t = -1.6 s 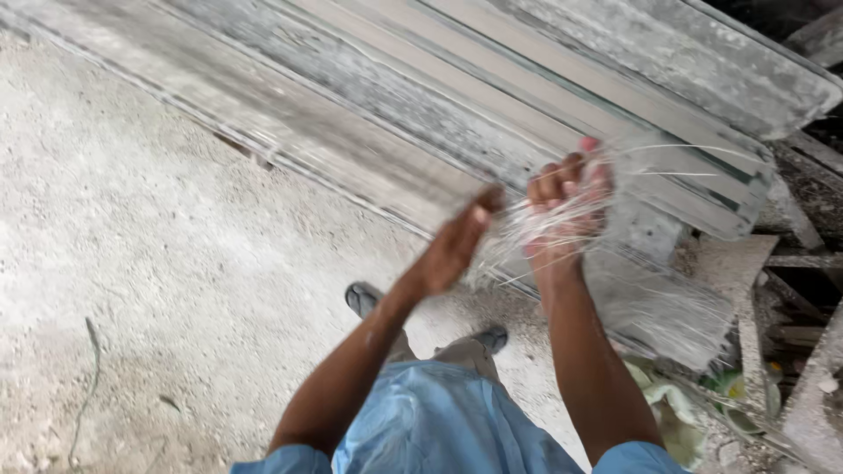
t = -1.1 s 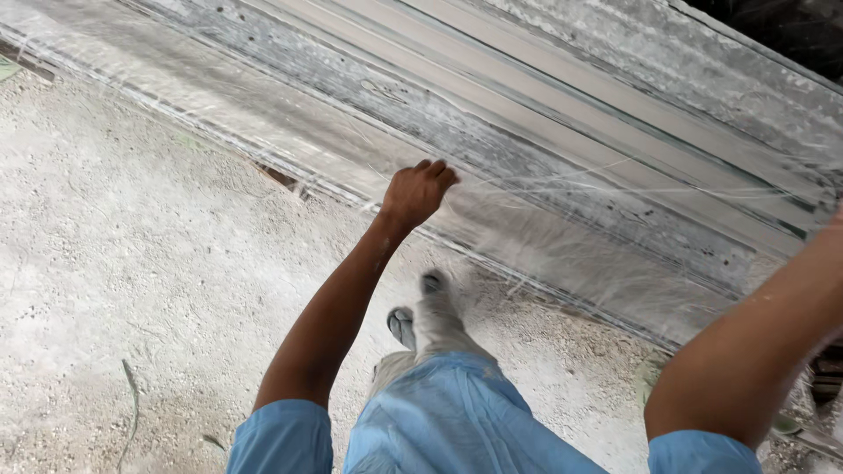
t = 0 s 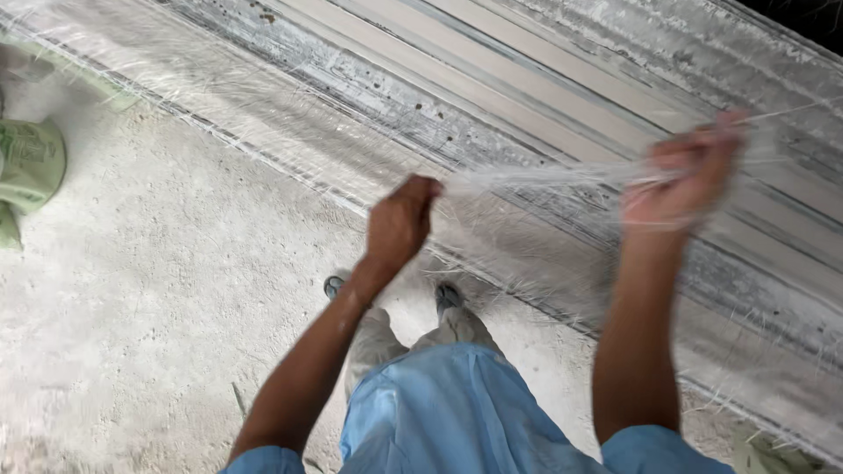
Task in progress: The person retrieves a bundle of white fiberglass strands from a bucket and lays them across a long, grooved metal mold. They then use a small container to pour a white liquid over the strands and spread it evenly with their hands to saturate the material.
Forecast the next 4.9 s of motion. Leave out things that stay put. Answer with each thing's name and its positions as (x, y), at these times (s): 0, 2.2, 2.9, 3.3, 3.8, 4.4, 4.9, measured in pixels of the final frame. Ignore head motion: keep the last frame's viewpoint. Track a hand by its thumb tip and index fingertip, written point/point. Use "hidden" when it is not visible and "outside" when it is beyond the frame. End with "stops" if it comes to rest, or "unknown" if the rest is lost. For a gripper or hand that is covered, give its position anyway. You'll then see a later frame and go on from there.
bundle of white fiberglass strands: (580, 175) (331, 145) stops
left hand: (433, 198)/(438, 193) outside outside outside outside outside outside
right hand: (719, 141)/(714, 129) outside (114, 7)/outside (107, 18)/(137, 16) (48, 3)/(73, 3) (40, 23)/(67, 23) (91, 67)/(112, 63)

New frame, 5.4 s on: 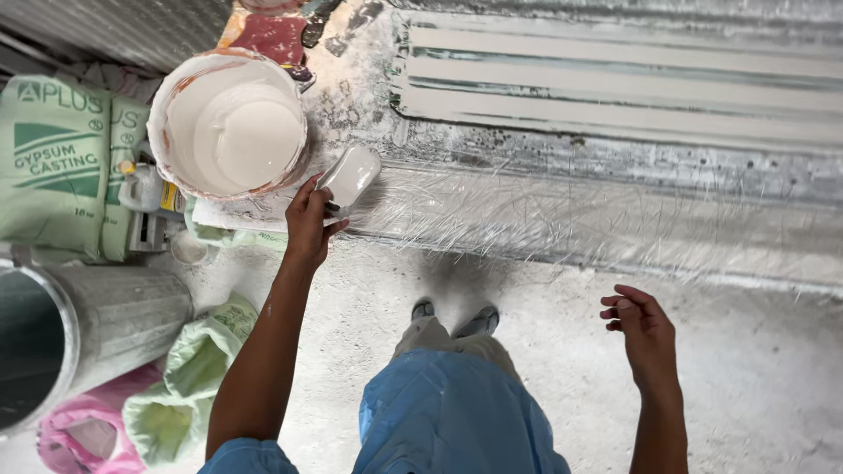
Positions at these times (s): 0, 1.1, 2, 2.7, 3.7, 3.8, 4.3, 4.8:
small rectangular scoop with black handle: (350, 178) (550, 188) outside outside outside outside outside outside
left hand: (326, 193)/(324, 176) (534, 188)/(536, 169) outside outside outside outside outside outside/(838, 383)
right hand: (622, 304)/(615, 290) (774, 392)/(767, 375) outside outside outside outside outside outside

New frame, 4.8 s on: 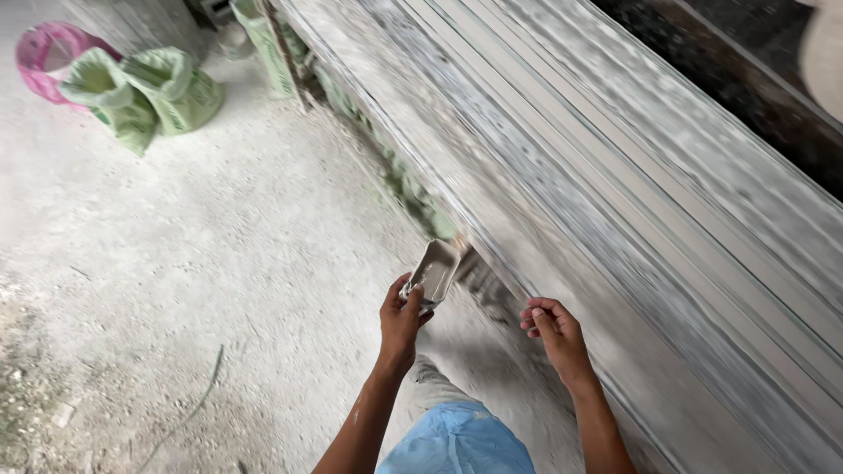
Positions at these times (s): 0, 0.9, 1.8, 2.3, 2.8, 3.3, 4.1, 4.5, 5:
small rectangular scoop with black handle: (433, 273) outside outside outside outside outside (435, 107) (553, 229) (746, 425)
left hand: (417, 287)/(413, 272) outside outside outside outside outside (425, 101)/(438, 88) (534, 229)/(555, 214) (707, 435)/(744, 425)
right hand: (536, 311)/(527, 305) (353, 27)/(352, 30) (329, 22)/(335, 28) (332, 45)/(336, 48) (328, 96)/(335, 99) (310, 99)/(319, 102) (424, 307)/(430, 304) (557, 443)/(563, 434) outside

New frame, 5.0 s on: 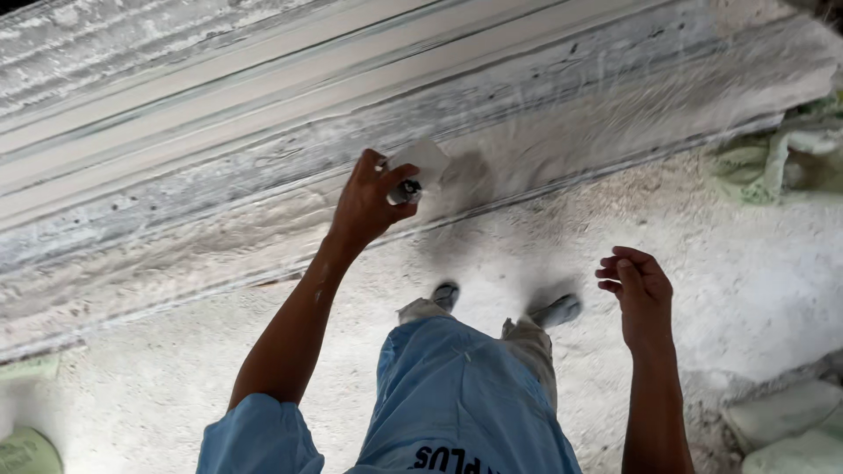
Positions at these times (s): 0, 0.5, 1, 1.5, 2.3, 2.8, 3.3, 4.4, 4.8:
small rectangular scoop with black handle: (416, 170) (657, 84) (823, 38) (819, 47) (409, 204) (216, 260) outside outside outside
left hand: (415, 207)/(413, 173) (639, 135)/(643, 96) (794, 89)/(810, 50) (830, 61)/(802, 31) (440, 210)/(406, 196) (250, 265)/(213, 252) outside/(5, 369) outside outside
right hand: (622, 263)/(615, 252) (836, 168)/(816, 162) outside outside (533, 186)/(521, 188) (335, 211)/(331, 211) (68, 255)/(72, 256) outside outside

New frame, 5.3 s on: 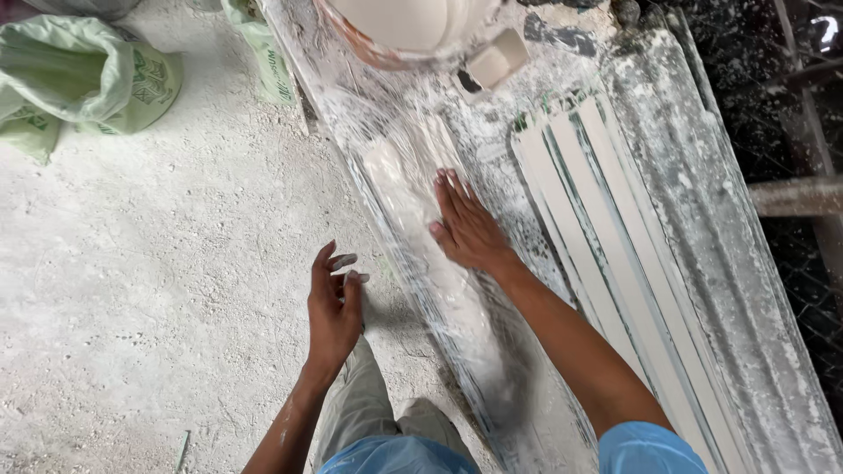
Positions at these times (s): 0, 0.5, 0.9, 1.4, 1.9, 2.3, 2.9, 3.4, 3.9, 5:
left hand: (352, 276)/(333, 244) outside outside outside outside outside outside outside outside outside
right hand: (431, 221)/(440, 176) (535, 425)/(539, 383) outside outside outside outside outside outside outside outside

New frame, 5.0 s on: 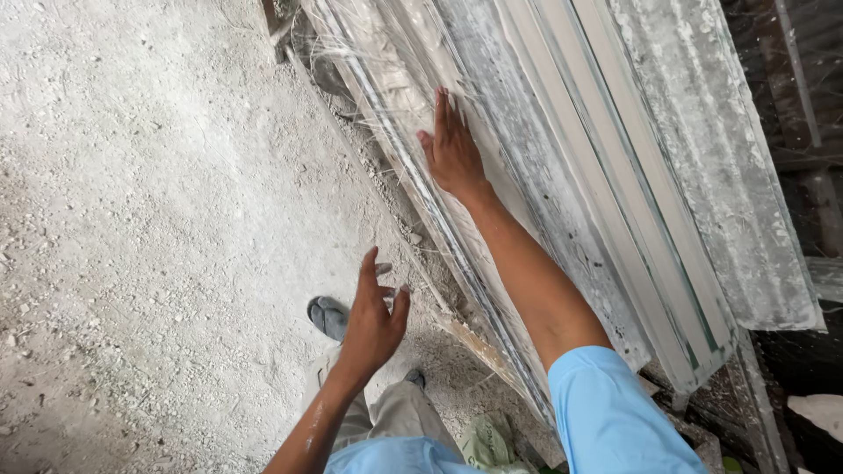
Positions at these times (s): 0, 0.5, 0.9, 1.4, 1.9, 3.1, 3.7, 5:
left hand: (405, 288)/(371, 246) (368, 229)/(333, 183) (330, 103)/(287, 54) outside outside outside outside outside
right hand: (423, 138)/(444, 97) (434, 178)/(461, 136) (337, 13)/outside outside outside outside outside outside

